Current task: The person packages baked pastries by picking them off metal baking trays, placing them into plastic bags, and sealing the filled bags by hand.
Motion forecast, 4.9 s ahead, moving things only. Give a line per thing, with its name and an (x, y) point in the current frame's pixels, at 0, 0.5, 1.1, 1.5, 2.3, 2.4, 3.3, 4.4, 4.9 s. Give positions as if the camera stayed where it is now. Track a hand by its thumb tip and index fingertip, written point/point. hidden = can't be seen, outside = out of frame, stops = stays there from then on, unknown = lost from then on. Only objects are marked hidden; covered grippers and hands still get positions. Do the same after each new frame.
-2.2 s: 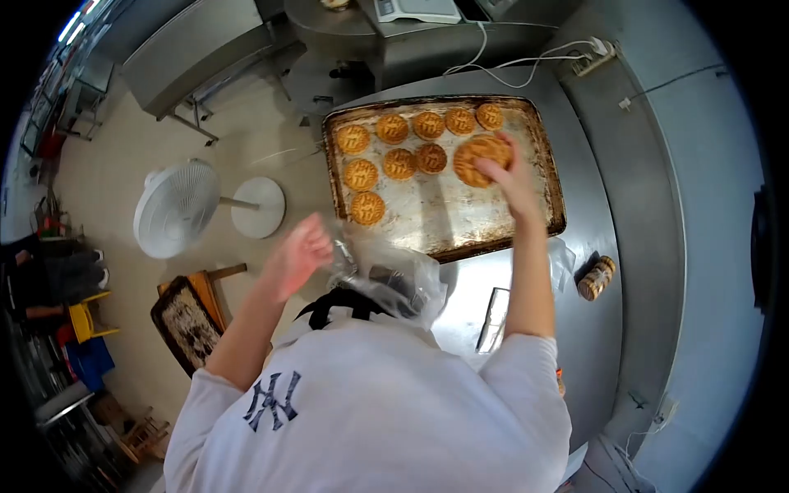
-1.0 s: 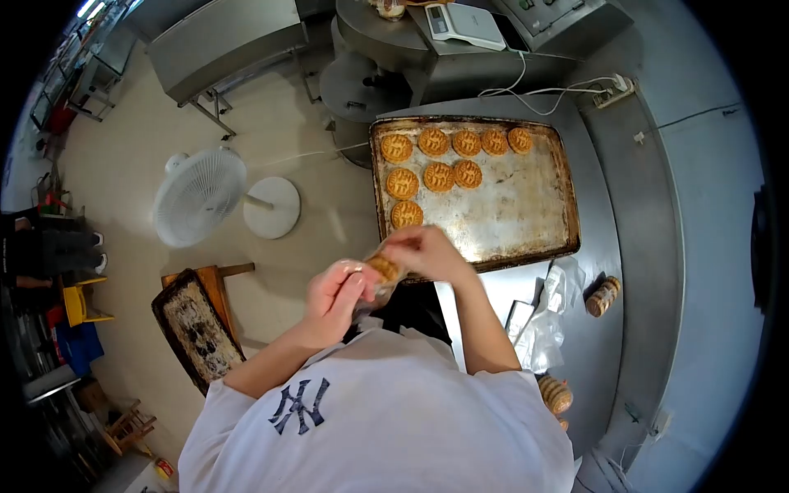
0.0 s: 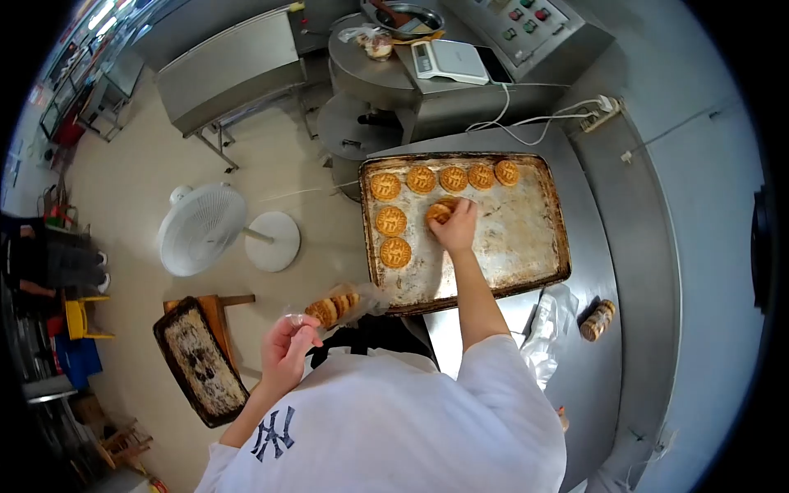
clear plastic pastry bag: (335, 306) (388, 354) (504, 387) (510, 383) (511, 394) (517, 392) (504, 378) (499, 362) (500, 347)
stack of golden pastries: (332, 307) (387, 356) (471, 377) (503, 382) hidden hidden hidden hidden hidden
pair of golden pastries: (441, 213) (456, 315) (482, 371) (493, 371) hidden hidden hidden hidden hidden
left hand: (306, 328)/(314, 324) (408, 393)/(420, 392) (501, 395)/(502, 395) (487, 375)/(490, 373) (510, 388)/(518, 382) (513, 387)/(519, 383) (513, 371)/(513, 370) (494, 357)/(500, 357) (488, 344)/(487, 342)
right hand: (434, 213)/(458, 201) (462, 327)/(465, 310) (499, 389)/(514, 382) (532, 380)/(536, 381) (531, 381)/(523, 382) (529, 384)/(523, 384) (511, 367)/(508, 361) (514, 354)/(514, 352) (502, 347)/(501, 347)

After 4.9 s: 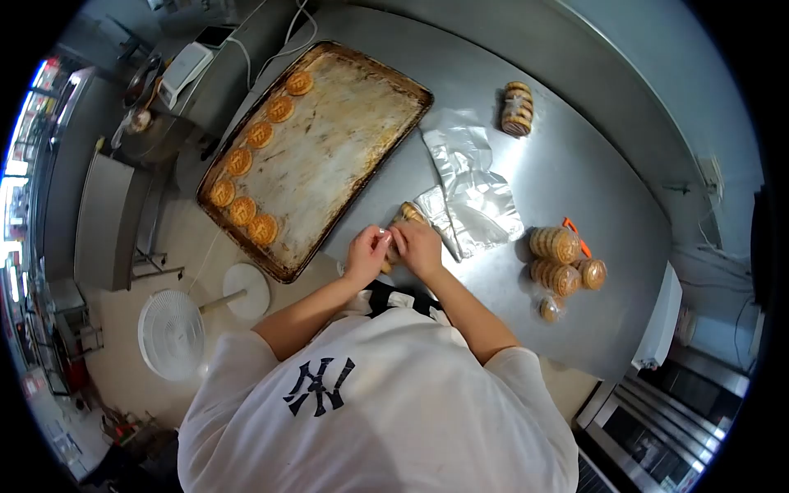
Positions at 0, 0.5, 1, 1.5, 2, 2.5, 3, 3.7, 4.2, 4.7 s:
clear plastic pastry bag: (399, 232) (404, 214) (384, 240) (381, 252) (380, 251) (376, 252) (379, 246) (378, 254) (382, 255) (389, 269)
left hand: (386, 238)/(385, 237) (401, 229)/(397, 229) (377, 238)/(373, 241) (387, 259)/(381, 249) (378, 254)/(374, 254) (374, 237)/(369, 238) (379, 256)/(376, 250) (383, 257)/(379, 253) (387, 270)/(385, 262) (391, 273)/(388, 267)
right hand: (393, 233)/(396, 233) (410, 228)/(409, 231) (393, 236)/(391, 241) (389, 263)/(388, 259) (382, 261)/(387, 262) (377, 258)/(379, 253) (382, 257)/(386, 254) (376, 237)/(382, 232) (391, 262)/(394, 252) (395, 276)/(397, 270)

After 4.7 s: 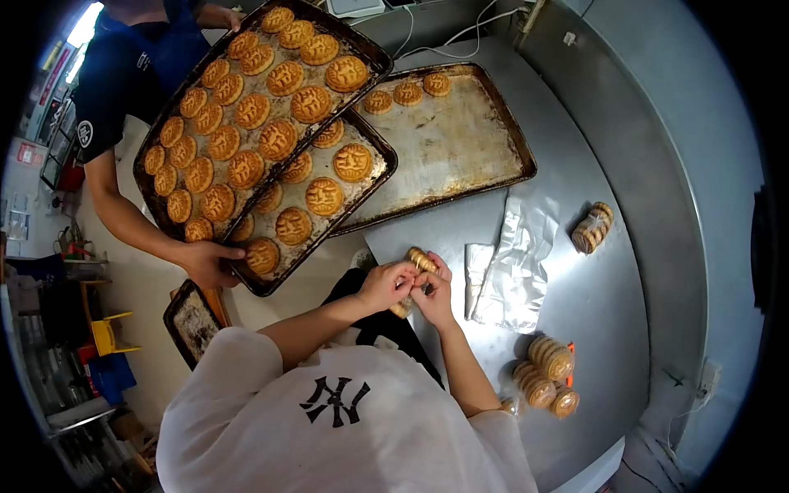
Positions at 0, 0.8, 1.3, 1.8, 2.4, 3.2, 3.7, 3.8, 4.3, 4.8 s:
clear plastic pastry bag: (412, 279) (418, 287) (530, 294) (551, 227) (518, 239) stops
clear plastic pastry bag: hidden hidden hidden hidden (412, 350) (154, 457) (63, 363) (56, 354) (50, 322) (42, 307)
left hand: (412, 282)/(413, 276) (409, 301)/(410, 293) (517, 321)/(513, 294) (429, 341)/(426, 326) (374, 383)/(378, 371) (152, 456)/(158, 450) (58, 358)/(61, 358) (53, 351)/(56, 349) (51, 327)/(55, 327) (41, 313)/(42, 305)
right hand: (412, 288)/(417, 284) (435, 292)/(441, 286) (532, 294)/(527, 283) (551, 222)/(554, 230) (423, 353)/(434, 351) (151, 464)/(154, 467) (66, 370)/(62, 359) (59, 364)/(57, 353) (49, 331)/(52, 330) (41, 308)/(45, 307)

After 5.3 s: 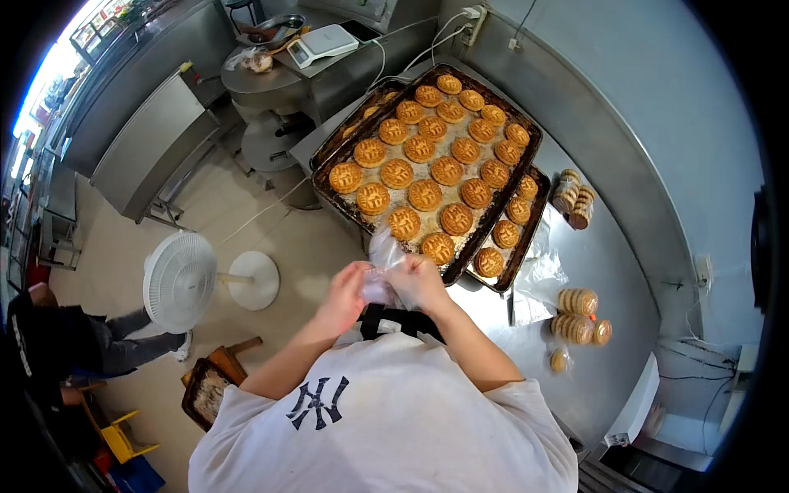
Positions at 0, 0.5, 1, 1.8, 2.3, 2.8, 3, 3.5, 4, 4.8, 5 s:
clear plastic pastry bag: (387, 261) (375, 223) (381, 187) (389, 170) (400, 146) (394, 132) (410, 129) (419, 143) (355, 211) (326, 242) (349, 242)
stack of golden pastries: (438, 249) (438, 249) (438, 249) (484, 182) (494, 151) (476, 151) (471, 154) (433, 175) (355, 234) (326, 242) (343, 242)
pair of golden pastries: (403, 223) (403, 223) (403, 223) (403, 223) (403, 223) (403, 223) (403, 223) (403, 223) (403, 223) (405, 173) (394, 174)
left hand: (366, 271)/(374, 271) (357, 229)/(362, 227) (353, 237)/(355, 234) (349, 178)/(356, 168) (368, 153)/(373, 144) (356, 123)/(362, 116) (367, 110)/(375, 105) (397, 158)/(406, 163) (347, 190)/(356, 191) (305, 255)/(315, 254) (338, 263)/(347, 264)
right hand: (388, 269)/(395, 276) (429, 235)/(437, 236) (440, 196)/(451, 174) (479, 185)/(498, 182) (491, 148)/(508, 146) (471, 163)/(491, 142) (466, 165)/(484, 136) (444, 173)/(421, 146) (355, 220)/(362, 206) (396, 180)/(423, 166) (387, 183)/(406, 156)

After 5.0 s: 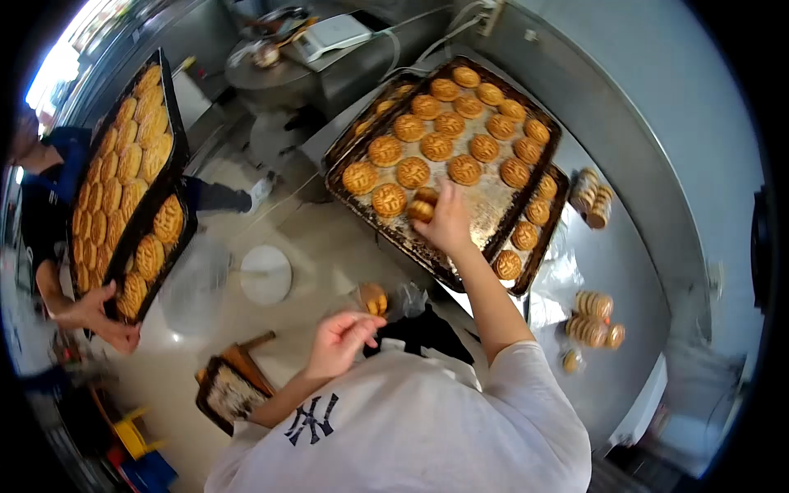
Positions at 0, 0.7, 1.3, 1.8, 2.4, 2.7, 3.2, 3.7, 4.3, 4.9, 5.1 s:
clear plastic pastry bag: (380, 299) (639, 371) (644, 362) (641, 368) (638, 353) (636, 351) (628, 359) (625, 356) (620, 356) (619, 354) (619, 349)
stack of golden pastries: (374, 299) (589, 357) (637, 365) hidden hidden hidden hidden hidden hidden hidden hidden
pair of golden pastries: (424, 205) (560, 350) (574, 345) hidden hidden hidden hidden hidden hidden hidden hidden
left hand: (368, 325)/(378, 324) (649, 378)/(648, 379) (637, 373)/(637, 369) (638, 377)/(639, 370) (634, 359)/(633, 359) (635, 358)/(636, 358) (631, 361)/(631, 361) (623, 361)/(621, 361) (621, 364)/(626, 361) (620, 349)/(617, 349) (613, 347)/(611, 349)
right hand: (417, 215)/(439, 185) (637, 373)/(628, 366) (654, 352)/(653, 351) (649, 359)/(646, 360) (636, 364)/(639, 362) (632, 354)/(633, 350) (627, 366)/(629, 354) (630, 350)/(630, 352) (625, 346)/(626, 346) stops

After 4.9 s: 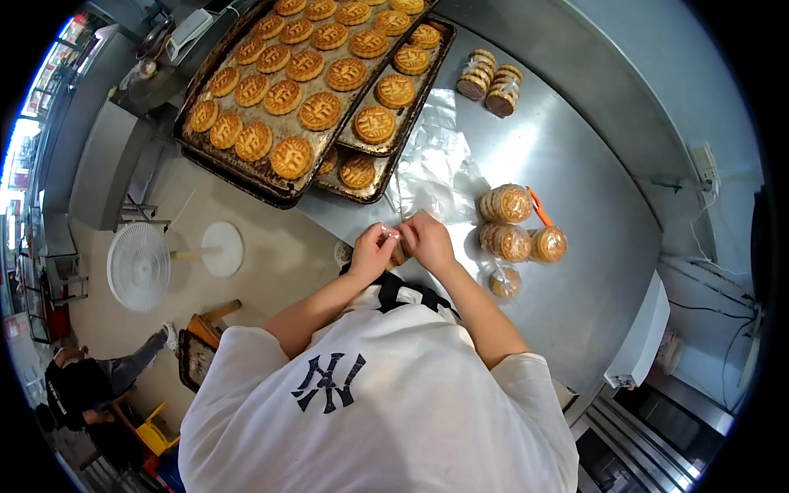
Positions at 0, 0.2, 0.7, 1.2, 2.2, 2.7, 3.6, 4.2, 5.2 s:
clear plastic pastry bag: (397, 246) (413, 240) (422, 231) (431, 226) (472, 238) (479, 240) (431, 244) (414, 252) (385, 238)
left hand: (396, 236)/(392, 237) (401, 236)/(400, 240) (419, 218)/(417, 228) (430, 238)/(424, 224) (472, 232)/(471, 235) (475, 245)/(471, 242) (433, 252)/(430, 249) (410, 250)/(410, 244) (385, 219)/(382, 218)
right hand: (403, 229)/(405, 227) (418, 234)/(420, 236) (418, 237)/(424, 239) (432, 224)/(432, 222) (466, 246)/(468, 241) (474, 247)/(480, 238) (444, 250)/(453, 257) (413, 256)/(417, 250) (380, 228)/(389, 223)

